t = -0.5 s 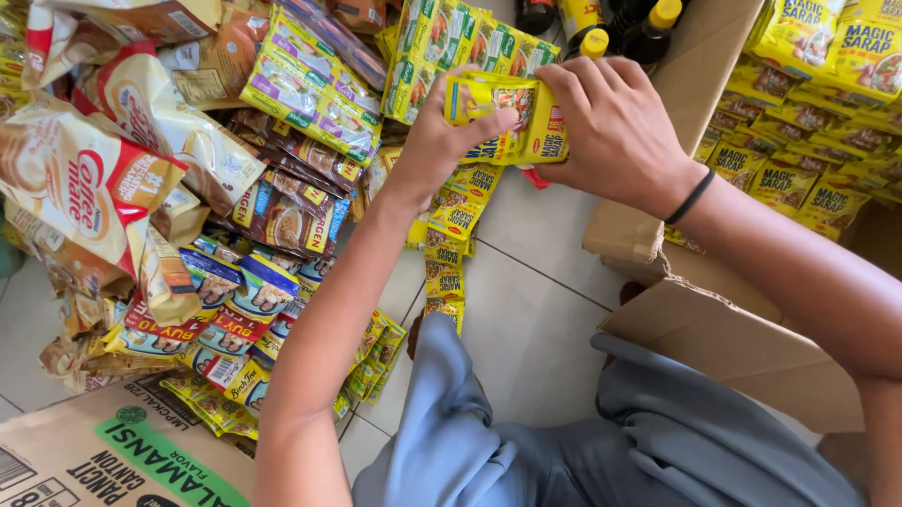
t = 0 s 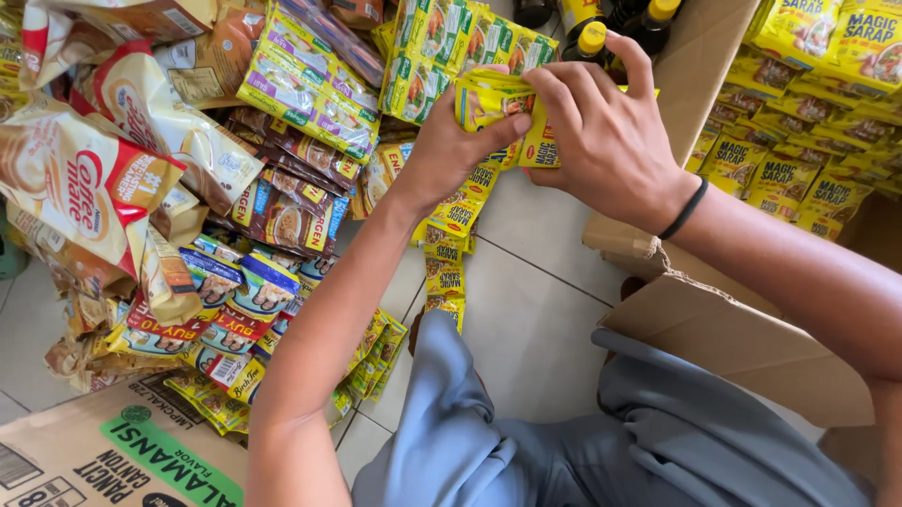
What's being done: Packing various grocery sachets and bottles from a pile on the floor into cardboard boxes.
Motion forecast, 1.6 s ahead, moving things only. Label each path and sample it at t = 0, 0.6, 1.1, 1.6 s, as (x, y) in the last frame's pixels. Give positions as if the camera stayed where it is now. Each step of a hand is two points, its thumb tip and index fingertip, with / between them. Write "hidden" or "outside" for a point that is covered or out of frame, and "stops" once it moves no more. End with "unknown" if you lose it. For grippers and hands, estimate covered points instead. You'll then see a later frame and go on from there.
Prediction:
folded bundle of yellow Magic Sarap sachets: (524, 120) (532, 123) (529, 126) (560, 125)
left hand: (525, 125)/(519, 81) (528, 133)/(503, 107) (436, 61)/(475, 75) (532, 106)/(524, 60)
right hand: (529, 175)/(538, 75) (538, 174)/(557, 86) (567, 173)/(578, 58) (543, 133)/(548, 52)

